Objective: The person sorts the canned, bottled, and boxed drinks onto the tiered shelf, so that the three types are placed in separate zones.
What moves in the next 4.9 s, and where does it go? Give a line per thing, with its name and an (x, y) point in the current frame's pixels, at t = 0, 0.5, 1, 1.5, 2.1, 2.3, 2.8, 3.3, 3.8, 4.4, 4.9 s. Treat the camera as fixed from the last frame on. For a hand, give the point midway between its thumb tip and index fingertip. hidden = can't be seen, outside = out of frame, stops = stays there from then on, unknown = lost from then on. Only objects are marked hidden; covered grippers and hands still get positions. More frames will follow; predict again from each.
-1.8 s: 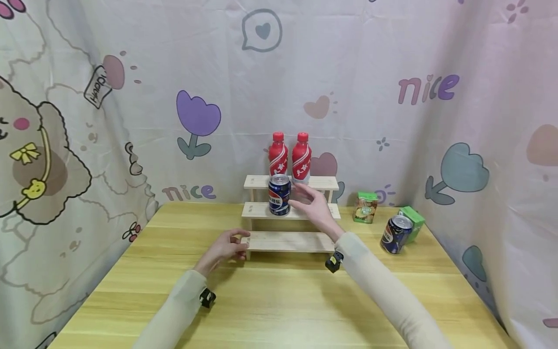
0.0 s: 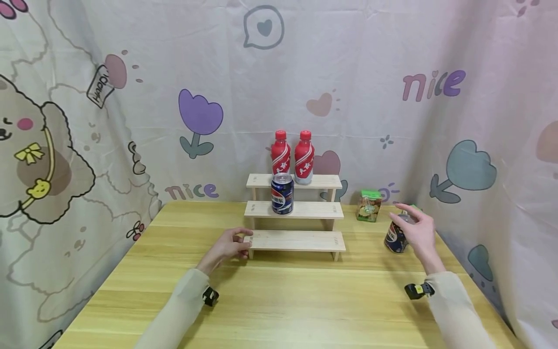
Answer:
blue Pepsi can: (398, 236) (399, 235) (398, 235) (395, 236) (386, 234) (381, 232) (369, 226) (354, 220) (337, 216) (324, 207) (315, 200)
right hand: (391, 210) (400, 218) (397, 225) (393, 227) (386, 225) (382, 222) (369, 215) (352, 210) (334, 205) (318, 196) (308, 191)

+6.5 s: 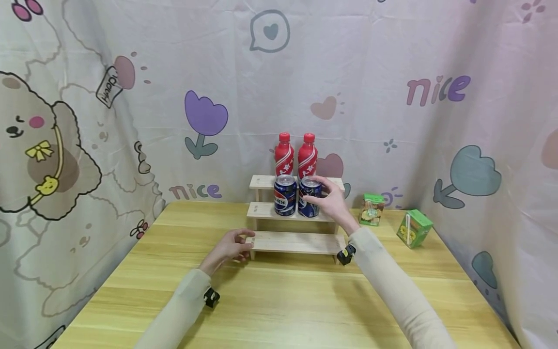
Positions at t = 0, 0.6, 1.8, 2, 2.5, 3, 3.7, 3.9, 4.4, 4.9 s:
green and orange juice box: (371, 209) (371, 209) (370, 209) (370, 209) (369, 212) (366, 214) (367, 214) (367, 213) (366, 216) (355, 221)
right hand: (302, 187) (324, 192) (375, 199) (373, 198) (370, 203) (370, 204) (373, 202) (373, 203) (373, 205) (364, 209)

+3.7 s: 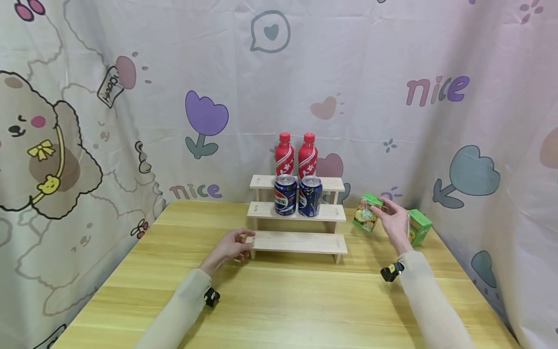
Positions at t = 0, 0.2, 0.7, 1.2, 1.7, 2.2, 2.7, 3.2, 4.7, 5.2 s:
green and orange juice box: (367, 213) (367, 212) (367, 215) (357, 219) (339, 226) (311, 232) (298, 232) (286, 228) stops
right hand: (372, 202) (373, 203) (373, 204) (364, 208) (344, 215) (313, 222) (298, 222) (286, 219) (290, 217) (302, 221)

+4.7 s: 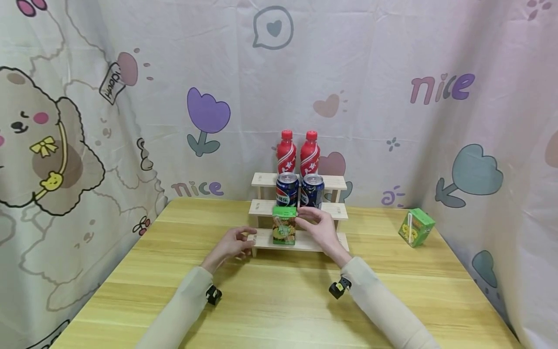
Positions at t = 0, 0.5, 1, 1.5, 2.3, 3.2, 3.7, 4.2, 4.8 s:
green and yellow juice box with straw: (417, 227) (417, 227) (417, 227) (417, 227) (417, 227) (414, 227) (412, 227) (400, 222) (374, 217)
right hand: (291, 216) (303, 219) (324, 221) (352, 220) (405, 218) (424, 219) (421, 220) (410, 215) (383, 211)

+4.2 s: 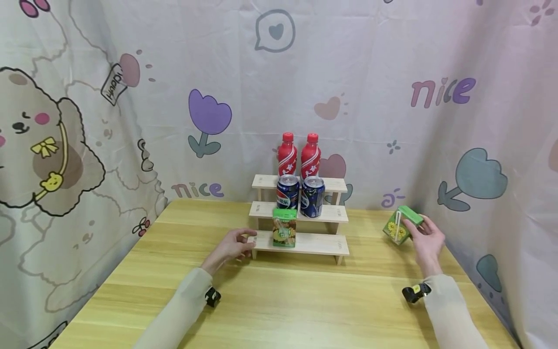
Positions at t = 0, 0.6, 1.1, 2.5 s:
green and yellow juice box with straw: (401, 225) (376, 222) (354, 222) (314, 229)
right hand: (410, 218) (383, 214) (360, 214) (314, 220)

